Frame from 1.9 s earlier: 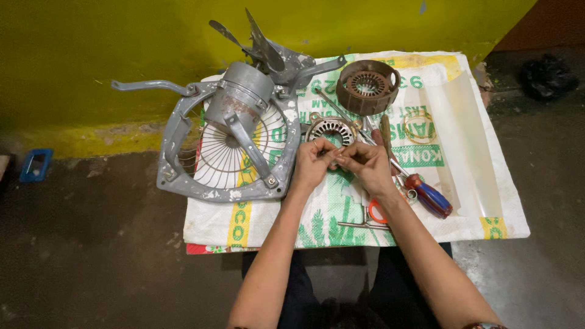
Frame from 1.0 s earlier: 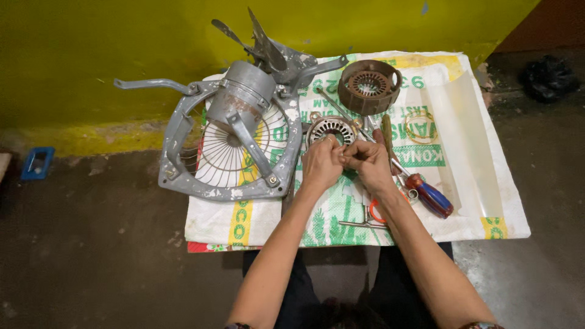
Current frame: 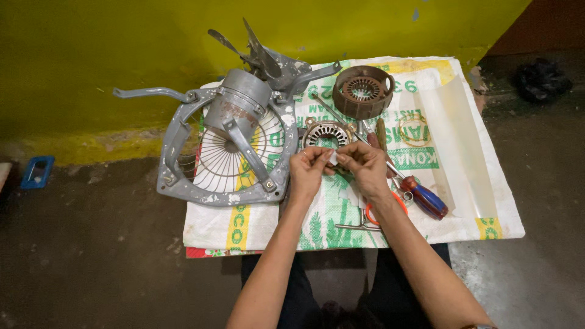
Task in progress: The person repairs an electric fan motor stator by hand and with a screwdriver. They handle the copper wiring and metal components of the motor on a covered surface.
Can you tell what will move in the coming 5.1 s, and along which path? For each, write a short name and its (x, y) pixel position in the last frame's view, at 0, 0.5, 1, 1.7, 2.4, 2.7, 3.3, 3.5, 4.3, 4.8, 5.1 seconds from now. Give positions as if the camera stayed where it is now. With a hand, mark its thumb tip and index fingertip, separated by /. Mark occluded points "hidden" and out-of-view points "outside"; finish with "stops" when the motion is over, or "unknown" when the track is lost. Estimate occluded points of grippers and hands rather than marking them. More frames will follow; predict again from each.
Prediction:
left hand: (329, 152)/(332, 151) (328, 155)/(329, 150) (329, 157)/(330, 153) (327, 156)/(329, 156) (332, 162)/(332, 158) (331, 160)/(331, 155) (330, 157)/(332, 156) (331, 158)/(333, 157) (335, 166)/(332, 165) (336, 163)/(332, 165) (335, 160)/(331, 163)

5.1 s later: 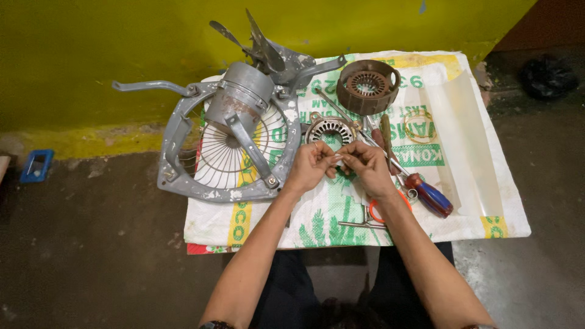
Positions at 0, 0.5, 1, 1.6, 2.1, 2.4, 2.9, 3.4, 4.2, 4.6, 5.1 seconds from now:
small white insulation strip: (338, 160) (335, 156) (341, 159) (348, 162) (332, 158) (320, 167) hidden hidden hidden hidden hidden
slotted motor stator with white liners: (330, 138) (330, 138) (330, 138) (330, 138) (330, 138) (330, 141) (336, 119) (332, 130) stops
flat brown stick tool: (387, 134) (387, 134) (387, 134) (387, 134) (387, 134) (387, 134) (387, 134) (387, 134) (387, 134) (382, 133) (362, 143)
left hand: (338, 157)/(334, 160) (334, 158)/(332, 157) (337, 161)/(334, 157) (345, 155)/(345, 161) (329, 150)/(330, 155) (316, 159)/(317, 163) (331, 164)/(331, 160) (331, 169)/(329, 165) (332, 180)/(328, 169) (329, 178)/(328, 171) (328, 179)/(331, 173)
right hand: (343, 157)/(338, 156) (339, 155)/(338, 157) (345, 158)/(347, 163) (349, 154)/(345, 160) (341, 151)/(339, 149) (329, 170)/(328, 152) (338, 145)/(335, 128) (370, 148)/(373, 143) (366, 148)/(368, 137) (375, 136)/(389, 133) (345, 150)/(354, 147)

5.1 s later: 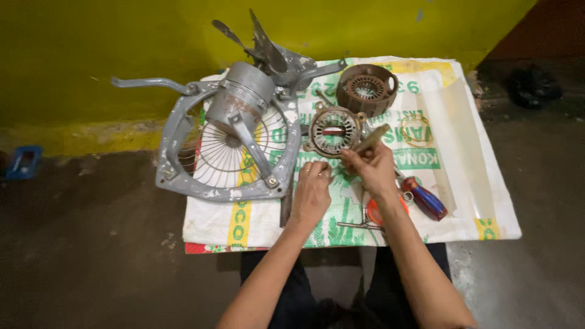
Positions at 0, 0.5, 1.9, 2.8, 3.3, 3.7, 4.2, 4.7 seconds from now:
left hand: (328, 179)/(331, 172) (333, 180)/(331, 165) (330, 188)/(337, 170) (332, 187)/(338, 169) (332, 187)/(336, 171) (335, 189)/(335, 172) stops

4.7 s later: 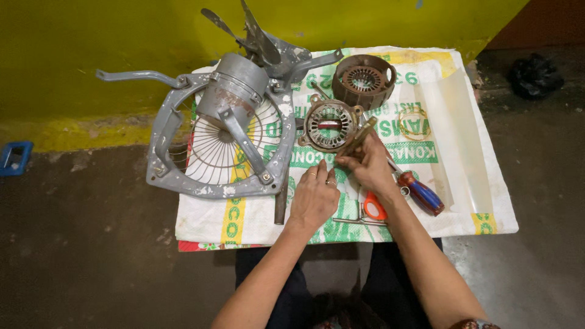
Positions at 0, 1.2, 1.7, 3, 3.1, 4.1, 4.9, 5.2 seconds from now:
flat brown stick tool: (357, 138) (355, 137) (354, 138) (355, 138) (354, 137) (361, 146) (363, 154) (361, 154)
left hand: (333, 186)/(328, 171) (334, 188)/(329, 171) (334, 188)/(329, 171) (334, 188)/(329, 171) (333, 188)/(329, 170) (324, 179)/(325, 165) (325, 166)/(325, 158) (323, 166)/(328, 154)
right hand: (342, 159)/(346, 141) (340, 158)/(344, 143) (338, 160)/(343, 146) (339, 158)/(344, 144) (338, 159)/(345, 143) (339, 159)/(341, 152) (338, 162)/(342, 157) (337, 162)/(342, 158)

